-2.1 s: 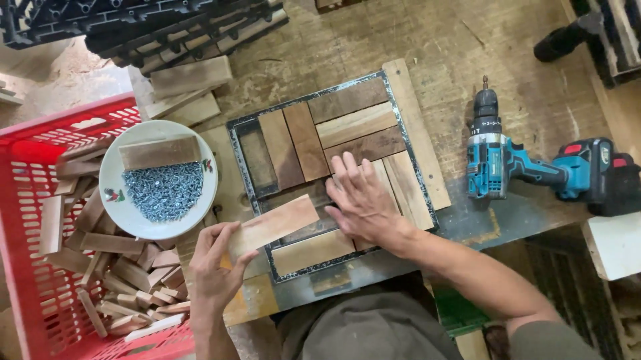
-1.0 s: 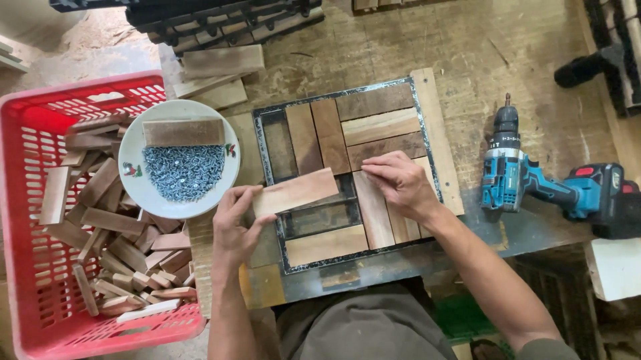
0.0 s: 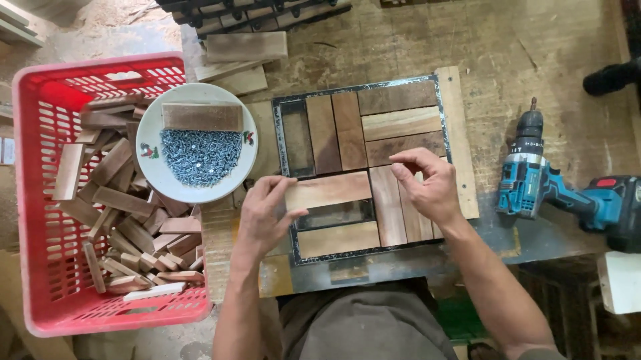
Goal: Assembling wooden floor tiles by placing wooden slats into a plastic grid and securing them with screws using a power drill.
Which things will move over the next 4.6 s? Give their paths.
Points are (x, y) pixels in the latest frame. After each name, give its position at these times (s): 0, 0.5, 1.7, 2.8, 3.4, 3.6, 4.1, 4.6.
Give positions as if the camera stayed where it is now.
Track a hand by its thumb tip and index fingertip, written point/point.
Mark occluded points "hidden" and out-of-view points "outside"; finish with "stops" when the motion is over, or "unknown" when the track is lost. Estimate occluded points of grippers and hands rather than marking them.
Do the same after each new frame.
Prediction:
pinkish wooden slat: (327, 190) (331, 187) (314, 189) (325, 189) stops
left hand: (308, 209)/(295, 178) (311, 204)/(301, 177) (312, 200)/(303, 172) (359, 202)/(333, 153) (390, 235)/(358, 180) (390, 235)/(359, 180) (315, 270)/(267, 235) (313, 268)/(302, 249)
right hand: (391, 166)/(390, 160) (372, 186)/(373, 181) (304, 170)/(299, 119) (360, 177)/(367, 134) (361, 209)/(368, 147) (365, 213)/(354, 155) (357, 257)/(350, 223) (340, 259)/(339, 231)

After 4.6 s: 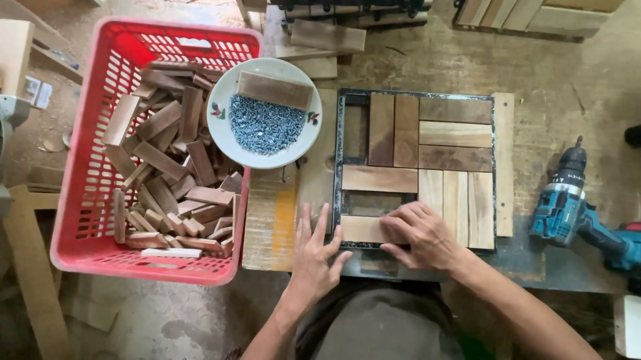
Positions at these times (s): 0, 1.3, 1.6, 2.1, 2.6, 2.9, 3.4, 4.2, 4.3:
brown wooden slat: hidden hidden hidden hidden hidden hidden (170, 185) (207, 181) (213, 198)
pale yellowish wooden slat: hidden hidden hidden hidden hidden hidden (153, 205) (181, 192) (191, 205)
left hand: (350, 252)/(343, 232) (213, 236)/(202, 232) (204, 224)/(192, 212) (195, 210)/(182, 209) (201, 218)/(193, 213) (198, 219)/(198, 217) (133, 213)/(140, 208) (107, 200)/(111, 201) (160, 230)/(193, 194)
right hand: (381, 247)/(383, 221) (219, 229)/(207, 221) (209, 214)/(215, 213) (203, 216)/(208, 212) (208, 207)/(209, 202) (225, 216)/(215, 207) (178, 191)/(181, 184) (173, 170)/(185, 161) (176, 192)/(184, 179)

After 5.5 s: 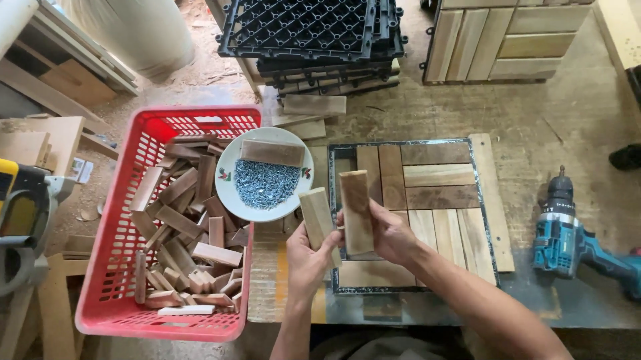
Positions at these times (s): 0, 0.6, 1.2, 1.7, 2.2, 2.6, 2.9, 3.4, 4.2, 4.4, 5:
brown wooden slat: (357, 212) (362, 252) (367, 255) (374, 260) (377, 253) stops
pale yellowish wooden slat: (319, 225) (292, 232) (314, 253) (321, 257) (323, 259) (333, 260) (317, 264) (306, 258) (346, 215) (354, 222) (364, 215)
left hand: (342, 232)/(331, 218) (287, 224)/(302, 230) (336, 265)/(322, 245) (346, 271)/(328, 258) (343, 274)/(328, 262) (348, 277)/(335, 271) (336, 274)/(326, 254) (326, 262)/(315, 250) (341, 211)/(347, 211) (345, 200)/(336, 173) (339, 197)/(340, 179)
right hand: (369, 199)/(342, 201) (367, 267)/(355, 251) (389, 265)/(376, 252) (402, 271)/(392, 250) (403, 269)/(403, 220) (395, 253)/(398, 204) (376, 225)/(371, 201) (343, 231)/(332, 216) (360, 231)/(342, 218) (363, 245)/(347, 224) (374, 230)/(361, 204)

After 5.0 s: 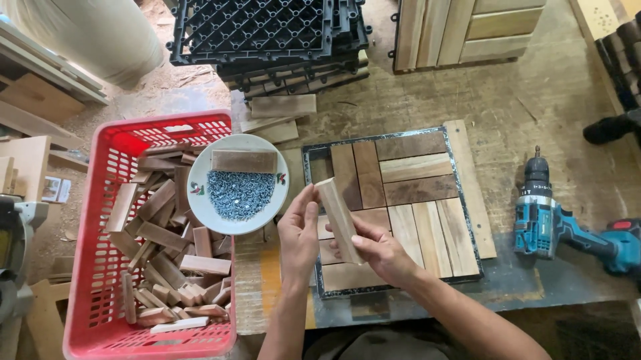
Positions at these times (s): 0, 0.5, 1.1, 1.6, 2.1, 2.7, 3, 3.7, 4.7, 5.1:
pale yellowish wooden slat: (340, 221) (344, 227) (334, 199) (323, 184) (318, 169) stops
left hand: (313, 204)/(314, 184) (341, 228)/(328, 187) (319, 219)/(308, 194) (319, 217)/(309, 191) (323, 226)/(312, 194) (363, 216)/(333, 173) (369, 219)/(335, 177) (383, 220)/(366, 176) (372, 193)/(350, 158) (376, 196)/(351, 152)
right hand: (352, 234)/(337, 207) (363, 234)/(340, 227) (347, 194)/(329, 193) (337, 172)/(319, 160) (303, 186)/(305, 152) (388, 198)/(373, 170) (421, 190)/(434, 155) (376, 194)/(389, 161) (385, 192)/(392, 159) (382, 195)/(385, 162)

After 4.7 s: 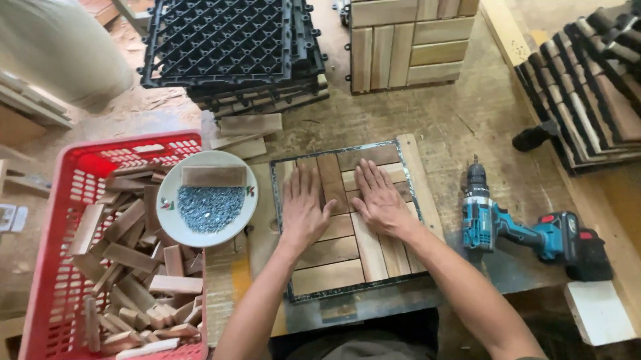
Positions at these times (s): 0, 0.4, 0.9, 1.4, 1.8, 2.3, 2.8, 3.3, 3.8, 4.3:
black plastic grid: (220, 35) (220, 35) (220, 35) (236, 28) (347, 191) (355, 221) (358, 219) (357, 216) (356, 210) (352, 209)
left hand: (338, 201)/(316, 170) (342, 204)/(317, 164) (362, 227)/(339, 185) (257, 207)/(250, 176) (282, 201)/(278, 189) (311, 209)/(284, 189) (317, 221)/(294, 203) (326, 225)/(294, 202) (320, 228)/(304, 211) (326, 227)/(301, 211)
right hand: (350, 200)/(356, 170) (349, 204)/(350, 173) (322, 106)/(320, 107) (293, 109)/(286, 108) (422, 190)/(442, 169) (402, 210)/(416, 181) (409, 209)/(416, 196) (416, 194)/(416, 193) (413, 195)/(412, 196) (413, 196)/(412, 198)

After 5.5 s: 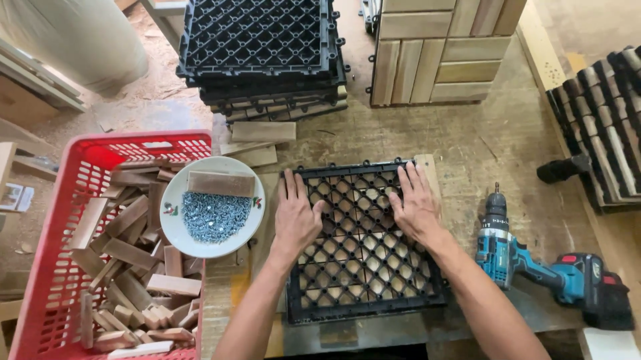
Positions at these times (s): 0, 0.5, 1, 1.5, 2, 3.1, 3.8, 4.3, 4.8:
left hand: (324, 205)/(298, 178) (328, 207)/(300, 171) (330, 321)/(330, 304) (320, 319)/(325, 312) (320, 322)/(327, 312) (351, 297)/(334, 247) (347, 322)/(324, 267) (294, 327)/(304, 317) (389, 322)/(370, 248)
right hand: (390, 195)/(399, 169) (384, 193)/(388, 167) (412, 305)/(409, 275) (433, 307)/(423, 299) (436, 311)/(422, 301) (393, 284)/(391, 245) (392, 292)/(390, 247) (394, 291)/(391, 246) (386, 289)/(385, 246)

